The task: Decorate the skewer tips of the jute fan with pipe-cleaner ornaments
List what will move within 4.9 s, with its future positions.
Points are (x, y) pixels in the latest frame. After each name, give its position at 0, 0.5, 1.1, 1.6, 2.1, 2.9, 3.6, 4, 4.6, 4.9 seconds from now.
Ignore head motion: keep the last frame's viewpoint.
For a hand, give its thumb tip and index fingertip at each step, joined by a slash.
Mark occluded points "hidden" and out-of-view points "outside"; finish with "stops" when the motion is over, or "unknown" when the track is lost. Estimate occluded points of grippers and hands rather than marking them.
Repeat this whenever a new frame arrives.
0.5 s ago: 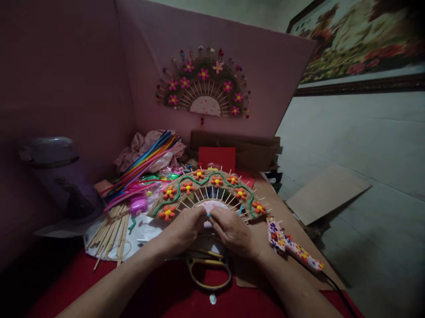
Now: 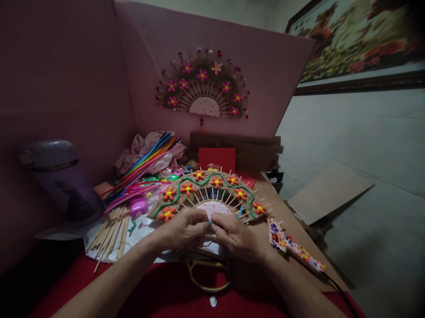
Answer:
small blue pipe-cleaner coil: (211, 223) (210, 221) (211, 212) (210, 220) (210, 221) (210, 210) (212, 216) stops
left hand: (212, 225)/(207, 234) (208, 223)/(208, 231) (212, 215)/(210, 220) (212, 223)/(208, 236) (209, 222)/(205, 236) (212, 210)/(210, 212) (213, 216)/(217, 217) (213, 215)/(217, 217) (212, 215)/(213, 218) (212, 216)/(213, 216)
right hand: (212, 225)/(215, 236) (213, 225)/(211, 232) (213, 214)/(209, 221) (213, 222)/(215, 230) (212, 224)/(213, 232) (215, 209)/(212, 223) (211, 219)/(209, 214) stops

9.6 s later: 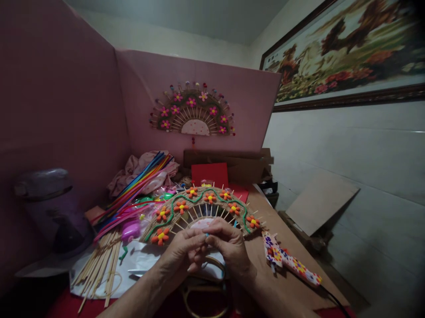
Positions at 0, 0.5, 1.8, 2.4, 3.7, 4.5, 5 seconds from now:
right hand: (206, 239)/(205, 234) (207, 241)/(207, 234) (208, 241)/(207, 234) (208, 243)/(209, 235) (208, 240)/(207, 234) (211, 233)/(205, 228) (282, 241)/(274, 231)

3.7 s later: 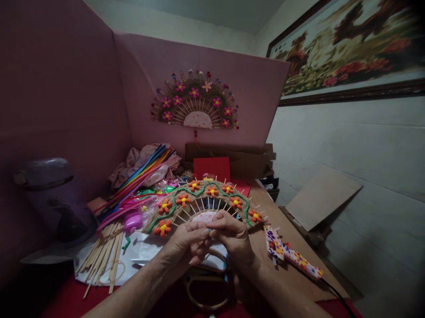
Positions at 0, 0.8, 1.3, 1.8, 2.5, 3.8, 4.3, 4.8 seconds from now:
small blue pipe-cleaner coil: (211, 231) (210, 226) (206, 225) (204, 221) (209, 232) (210, 235) stops
floral-patterned hot glue gun: (286, 252) (286, 252) (286, 252) (283, 247) (276, 249) (248, 247) stops
left hand: (211, 231)/(208, 236) (210, 227)/(205, 235) (208, 225)/(201, 232) (207, 223)/(201, 228) (209, 232)/(204, 239) (209, 237)/(206, 240) stops
right hand: (211, 232)/(210, 227) (215, 225)/(208, 221) (285, 235)/(277, 225) (294, 258)/(278, 237) (272, 267)/(262, 274) (242, 265)/(258, 297) (245, 271)/(254, 302) (243, 270)/(255, 298)

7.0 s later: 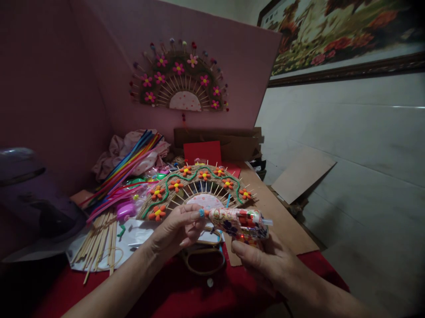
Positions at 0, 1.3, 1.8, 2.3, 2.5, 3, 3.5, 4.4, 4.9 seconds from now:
small blue pipe-cleaner coil: (201, 213) (203, 214) (202, 213) (203, 212) (203, 212) (200, 205) (203, 152) (209, 153) (208, 155)
floral-patterned hot glue gun: (240, 223) (234, 215) (236, 217) (281, 212) (275, 221) (268, 219) stops
left hand: (202, 214)/(199, 218) (202, 214)/(202, 215) (202, 213)/(201, 218) (203, 213)/(198, 219) (204, 214)/(198, 219) (200, 205)/(193, 210) (205, 153)/(199, 156) (208, 155)/(206, 154) (207, 157)/(206, 156)
right hand: (232, 243)/(227, 247) (228, 231)/(239, 260) (231, 233)/(238, 257) (274, 218)/(278, 223) (279, 225)/(274, 220) (242, 215)/(239, 212) (215, 196)/(218, 198) (205, 208)/(204, 203) (204, 215)/(204, 205)

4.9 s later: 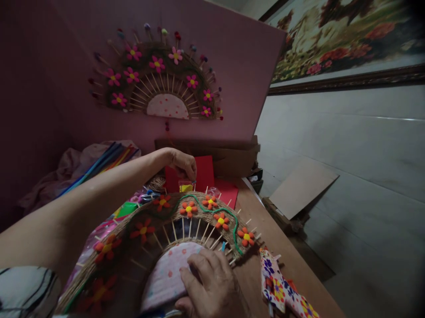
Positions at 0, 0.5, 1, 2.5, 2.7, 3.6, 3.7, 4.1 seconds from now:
left hand: (194, 183)/(192, 181) (196, 183)/(192, 182) (197, 184)/(192, 183) (195, 165)/(189, 168) (200, 198)/(203, 202) (194, 269)/(201, 256) stops
right hand: (177, 310)/(183, 272) (177, 312)/(182, 272) (176, 315)/(181, 273) (205, 248)/(197, 243) (209, 191)/(203, 190) (202, 186)/(192, 183) stops

